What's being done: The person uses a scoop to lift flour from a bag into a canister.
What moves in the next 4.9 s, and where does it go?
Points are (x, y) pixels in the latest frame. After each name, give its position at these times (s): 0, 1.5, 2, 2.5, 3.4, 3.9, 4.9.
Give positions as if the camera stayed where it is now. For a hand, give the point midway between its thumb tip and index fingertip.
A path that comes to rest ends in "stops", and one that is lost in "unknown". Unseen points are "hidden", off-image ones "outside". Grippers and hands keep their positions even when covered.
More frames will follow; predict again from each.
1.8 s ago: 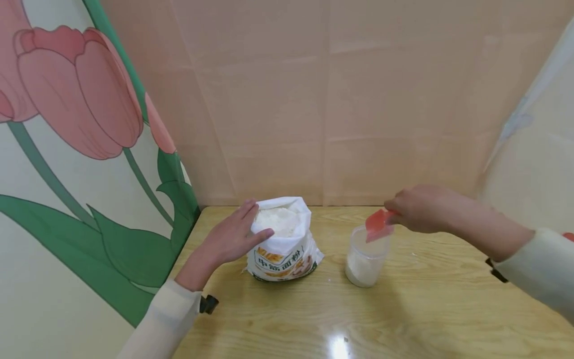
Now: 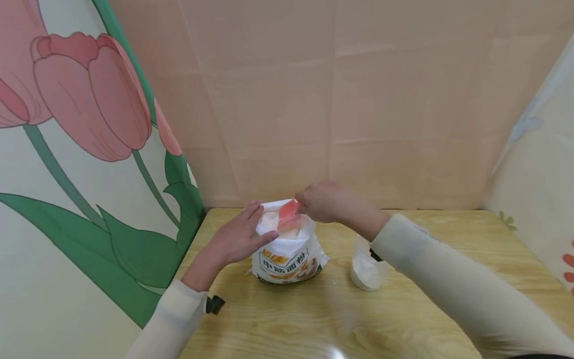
pink plastic scoop: (290, 214) (279, 217) (282, 214) (287, 212) (311, 208) (332, 207) (366, 217)
right hand: (311, 211) (298, 219) (306, 217) (312, 218) (339, 217) (362, 217) (396, 230)

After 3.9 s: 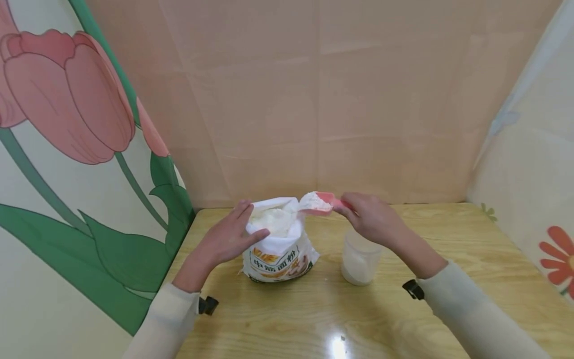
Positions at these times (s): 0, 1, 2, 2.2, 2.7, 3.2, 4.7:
pink plastic scoop: (321, 203) (355, 213) (379, 232) (381, 236) (382, 236) (376, 235) (351, 189)
right hand: (351, 213) (384, 224) (408, 243) (409, 247) (411, 244) (402, 236) (382, 191)

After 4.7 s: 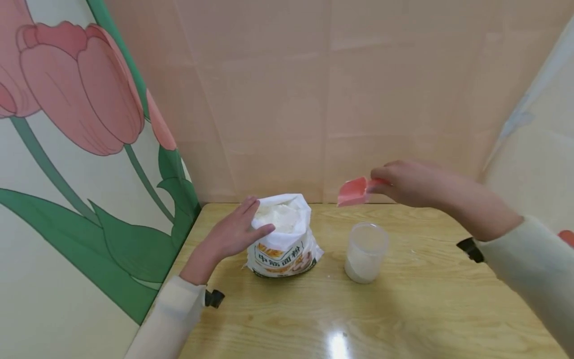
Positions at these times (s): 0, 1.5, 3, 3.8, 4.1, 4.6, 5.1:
pink plastic scoop: (356, 190) (288, 220) (282, 221) (284, 215) (292, 210) (312, 206) (334, 208)
right hand: (388, 194) (305, 220) (307, 223) (311, 221) (320, 217) (341, 215) (364, 217)

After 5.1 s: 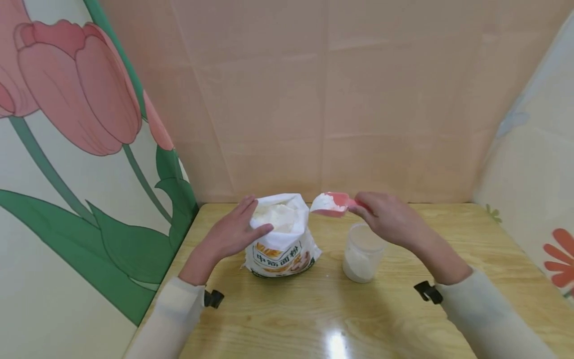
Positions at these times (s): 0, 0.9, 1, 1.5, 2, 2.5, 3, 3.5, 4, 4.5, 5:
pink plastic scoop: (335, 204) (379, 223) (383, 225) (389, 232) (385, 231) (382, 229) (379, 222) (363, 211) (333, 201) (303, 198) (295, 207)
right hand: (364, 213) (408, 232) (412, 234) (418, 240) (411, 234) (407, 228) (404, 222) (388, 210) (357, 200) (326, 194) (309, 200)

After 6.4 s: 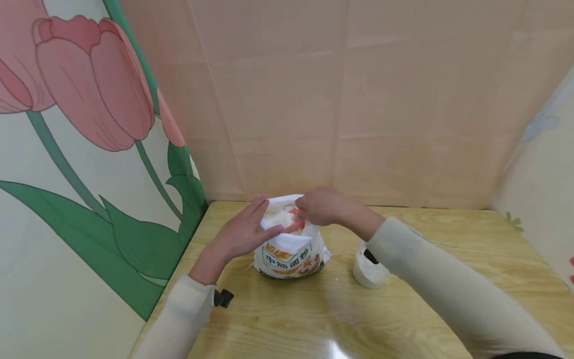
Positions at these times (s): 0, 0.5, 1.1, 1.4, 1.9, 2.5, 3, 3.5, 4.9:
pink plastic scoop: (296, 219) (291, 214) (296, 213) (302, 211) (325, 210) (369, 221) (390, 232) (399, 240) (397, 226)
right hand: (313, 216) (314, 217) (322, 218) (327, 218) (353, 221) (398, 233) (418, 243) (427, 249) (420, 226)

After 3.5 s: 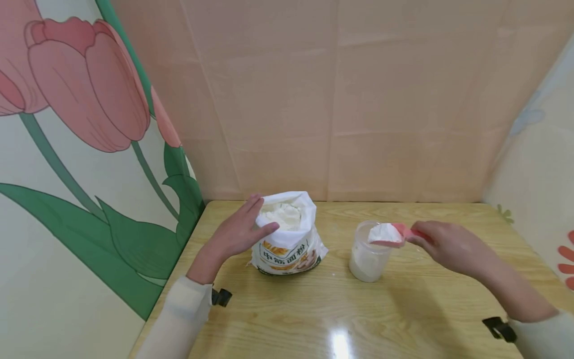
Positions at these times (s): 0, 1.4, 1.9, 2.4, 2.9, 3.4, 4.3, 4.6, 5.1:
pink plastic scoop: (393, 234) (391, 220) (364, 204) (327, 195) (299, 202) (287, 213) (274, 214) (273, 215) (281, 213)
right hand: (420, 242) (413, 220) (386, 203) (350, 193) (320, 199) (305, 209) (292, 216) (293, 217) (302, 214)

